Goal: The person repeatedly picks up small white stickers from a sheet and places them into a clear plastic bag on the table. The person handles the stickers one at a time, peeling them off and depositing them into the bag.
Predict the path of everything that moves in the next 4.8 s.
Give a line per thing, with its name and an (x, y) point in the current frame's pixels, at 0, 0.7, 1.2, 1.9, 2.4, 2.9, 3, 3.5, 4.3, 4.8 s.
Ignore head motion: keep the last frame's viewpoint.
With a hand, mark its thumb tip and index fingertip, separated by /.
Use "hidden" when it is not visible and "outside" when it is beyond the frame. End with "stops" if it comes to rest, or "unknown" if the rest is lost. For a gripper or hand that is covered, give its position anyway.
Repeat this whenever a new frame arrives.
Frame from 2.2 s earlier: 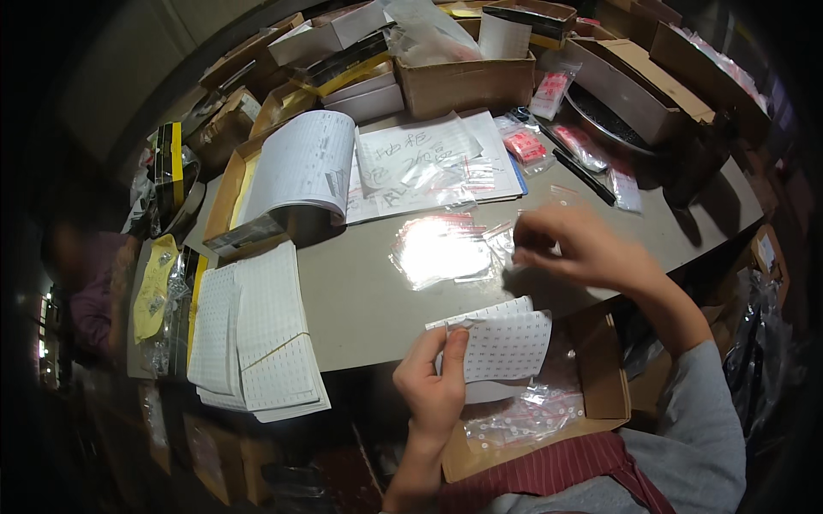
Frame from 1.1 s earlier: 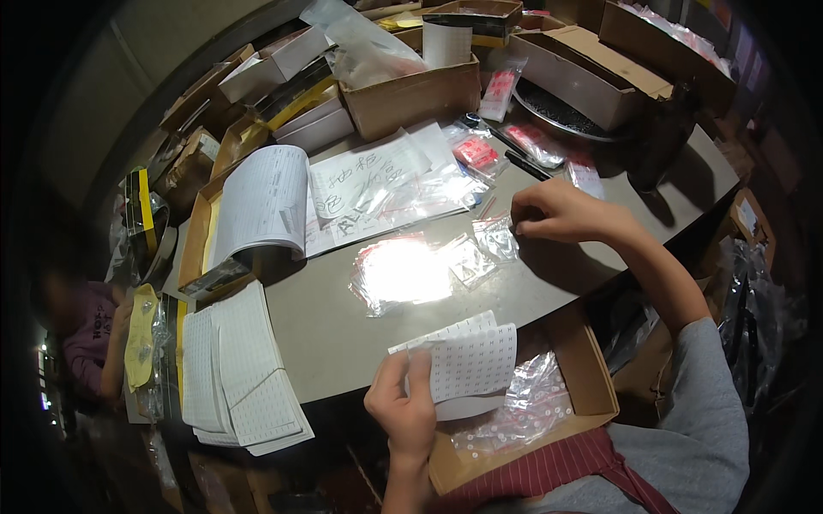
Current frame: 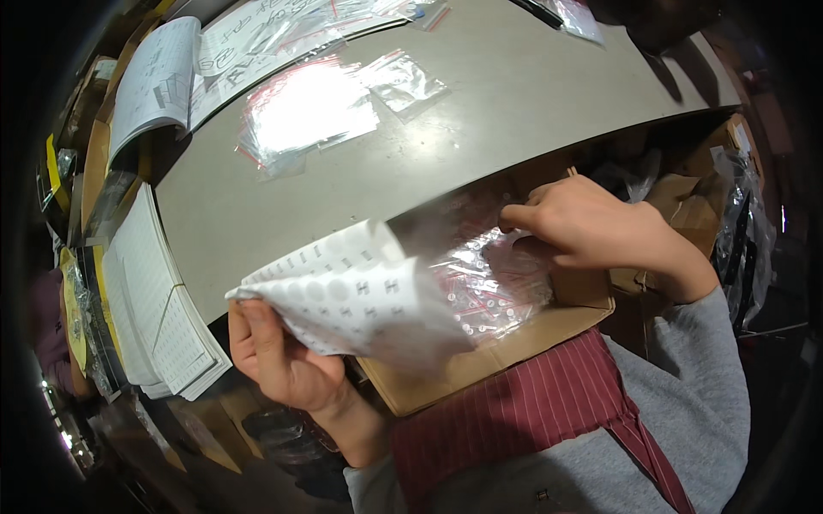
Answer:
white sticker sheets: (350, 298) (418, 349) (458, 352) (515, 322) (514, 324) (486, 315) (478, 302) (461, 281) (452, 283) (409, 302)
small clear zip bag: hidden hidden (478, 209) (446, 220) (453, 241) (460, 106) (453, 94) (388, 101) (414, 90) (430, 195)
left hand: (237, 302)/(258, 274) (317, 311)/(341, 303) (380, 316)/(393, 301) (451, 304)/(451, 285) (466, 298)/(467, 283) (420, 293)/(419, 281) (414, 284)/(413, 275) (394, 261)/(390, 255) (387, 263)/(383, 258) (329, 315)/(333, 289)
right hand: (527, 242)/(523, 223) (539, 246)/(544, 228) (522, 205)/(514, 195) (492, 195)/(471, 192) (504, 241)/(496, 210) (490, 110)/(499, 91) (491, 86)/(489, 58) (401, 87)/(377, 63) (397, 50)/(367, 9) (473, 202)/(409, 157)

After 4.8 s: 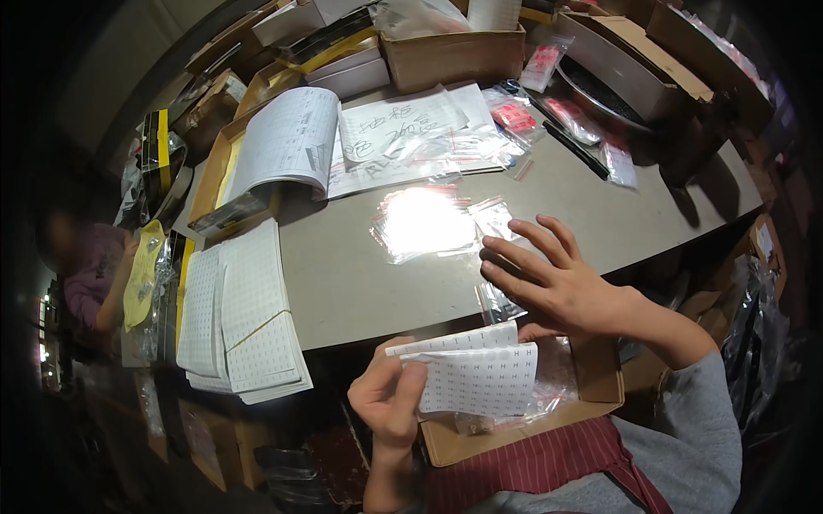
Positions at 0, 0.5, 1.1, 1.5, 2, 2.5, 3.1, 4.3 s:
white sticker sheets: (473, 373) (492, 354) (496, 347) (480, 346) (469, 337) (454, 345) (496, 345) (495, 352)
small clear zip bag: (491, 220) (491, 220) (491, 220) (491, 220) (491, 220) (518, 244) hidden hidden
left hand: (414, 369)/(419, 353) (445, 350)/(444, 342) (461, 345)/(460, 333) (449, 338)/(447, 330) (418, 333)/(421, 329) (391, 331)/(400, 331) (453, 331)/(454, 321) (449, 349)/(452, 336)
right hand: (527, 312)/(492, 273) (575, 313)/(559, 299) (527, 317)/(512, 294) (519, 312)/(505, 302) (521, 226)/(517, 215) (519, 249)/(528, 213) (540, 248)/(557, 245) (571, 303)/(567, 273)

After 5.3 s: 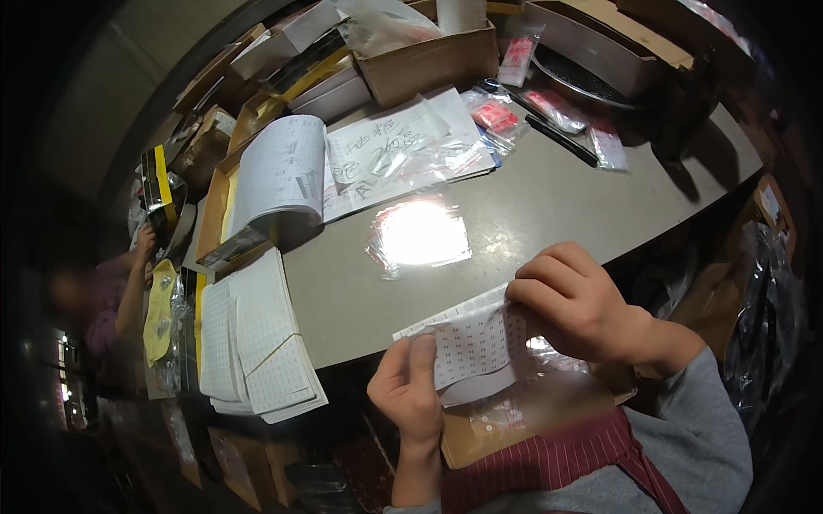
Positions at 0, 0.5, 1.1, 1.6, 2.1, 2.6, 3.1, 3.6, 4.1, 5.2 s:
white sticker sheets: (473, 344) (454, 329) (464, 332) (470, 340) (478, 341) (491, 345) (504, 336) (493, 346) (473, 358) (481, 347)
small clear zip bag: hidden hidden (475, 227) (471, 225) (497, 218) (526, 211) (526, 211) (541, 250) hidden hidden
left hand: (427, 337)/(432, 337) (405, 328)/(413, 324) (417, 324)/(418, 324) (423, 334)/(425, 329) (439, 337)/(435, 333) (471, 337)/(468, 327) (469, 330)/(467, 322) (448, 341)/(451, 333) (424, 354)/(430, 351) (444, 345)/(444, 336)
right hand: (537, 312)/(519, 289) (528, 309)/(511, 297) (482, 223)/(490, 199) (486, 226)/(484, 217) (501, 222)/(500, 211) (514, 319)/(491, 297) (529, 288)/(519, 277) (551, 220)/(549, 203) (510, 220)/(508, 200) (475, 191)/(457, 166)

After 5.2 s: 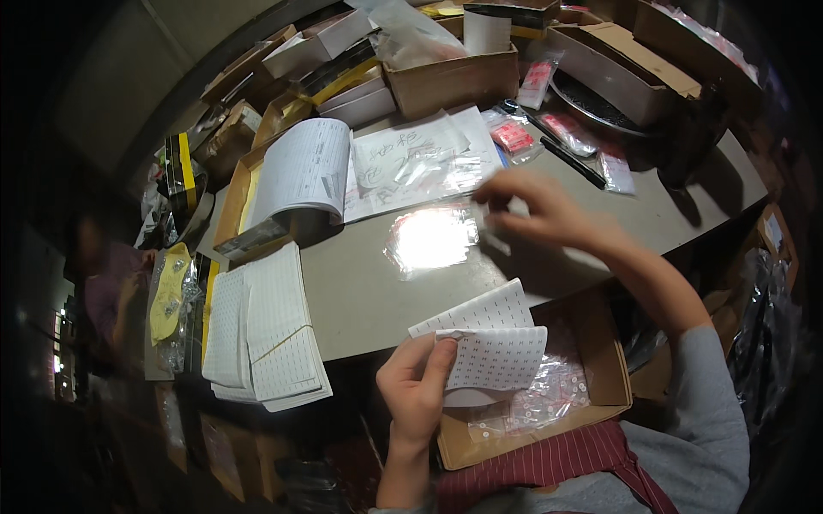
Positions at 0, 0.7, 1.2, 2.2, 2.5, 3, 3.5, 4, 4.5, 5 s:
white sticker sheets: (489, 350) (493, 349) (514, 363) (506, 356) (501, 357) (459, 364) (469, 352) (502, 366) (488, 376) (460, 379)
small clear zip bag: (491, 234) (505, 233) (503, 238) (463, 240) hidden hidden hidden hidden hidden hidden
small clear zip bag: hidden hidden hidden hidden hidden hidden (440, 159) (517, 245) (520, 257) (507, 277)
left hand: (454, 345)/(454, 337) (453, 350)/(454, 340) (494, 348)/(488, 343) (471, 350)/(476, 345) (460, 355)/(463, 345) (405, 360)/(414, 358) (419, 352)/(426, 344) (467, 360)/(469, 353) (434, 375)/(440, 367) (399, 379)/(408, 382)
right hand: (493, 203)/(478, 179) (507, 211)/(522, 222) (513, 326)/(494, 313) (477, 241)/(476, 234) (479, 238)/(473, 206) (515, 265)/(519, 239) (439, 153)/(439, 152) (541, 246)/(530, 230) (535, 251)/(530, 234) (515, 253)/(505, 204)

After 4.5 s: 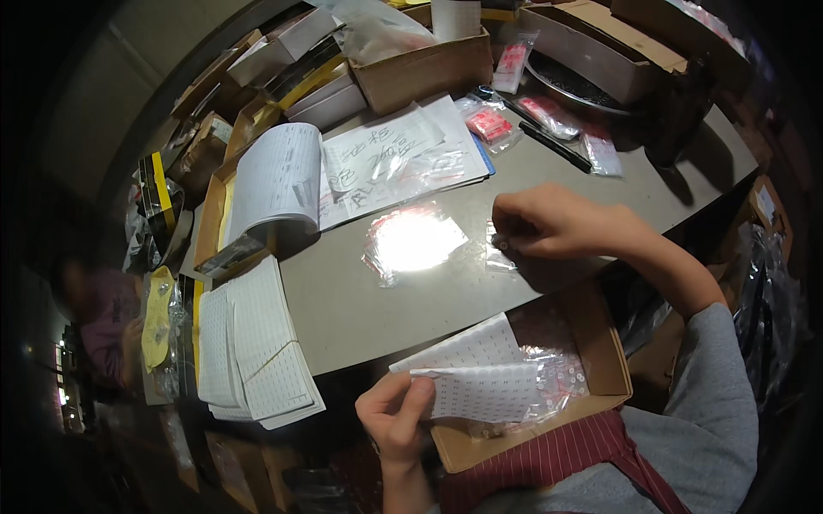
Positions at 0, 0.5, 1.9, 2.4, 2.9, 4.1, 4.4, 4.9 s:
white sticker sheets: (478, 378) (450, 382) (539, 394) (531, 370) (532, 367) (508, 372) (495, 371) (508, 377)
small clear zip bag: (502, 252) (490, 274) (524, 254) (524, 254) (529, 248) stops
left hand: (423, 383)/(429, 373) (389, 389)/(398, 390) (510, 378)/(515, 365) (502, 370)/(507, 366) (502, 368)/(507, 363) (473, 358)/(473, 356) (458, 360)/(461, 362) (459, 366)/(465, 377)
right hand: (518, 244)/(511, 226) (497, 248)/(482, 198) (514, 359)/(514, 351) (537, 277)/(533, 260) (546, 245)/(543, 226) (491, 272)/(499, 250) (541, 367)/(537, 335) (550, 339)/(546, 328)

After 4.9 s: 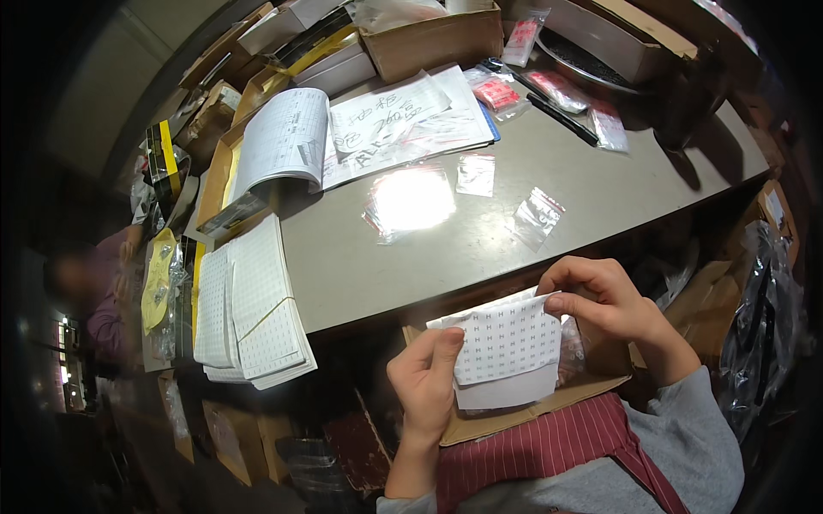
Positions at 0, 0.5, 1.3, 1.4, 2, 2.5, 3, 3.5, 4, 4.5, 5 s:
white sticker sheets: (504, 344) (513, 360) (513, 367) (514, 365) (514, 351) (511, 349) (491, 359) (482, 349) (485, 333) (465, 350) (479, 335)
small clear zip bag: (538, 216) (538, 216) (538, 216) (538, 216) (538, 216) (547, 252) hidden hidden hidden hidden hidden
small clear zip bag: (476, 175) (476, 175) (476, 175) (476, 175) (476, 175) (476, 175) (476, 175) (476, 175) (474, 169) (529, 267) hidden
left hand: (455, 328)/(460, 342) (460, 327)/(457, 327) (491, 343)/(484, 334) (489, 340)/(484, 330) (467, 324)/(475, 324) (464, 331)/(471, 326) (469, 332)/(465, 335) (457, 322)/(453, 325) (444, 314)/(442, 315) (407, 338)/(414, 339) (455, 337)/(448, 332)
right hand: (550, 307)/(545, 296) (558, 318)/(554, 314) (528, 344)/(520, 326) (525, 342)/(520, 325) (539, 245)/(541, 234) (548, 246)/(557, 217) (520, 342)/(508, 320) (513, 331)/(502, 315) (484, 170)/(491, 163) (544, 265)/(546, 230) (525, 332)/(506, 313)

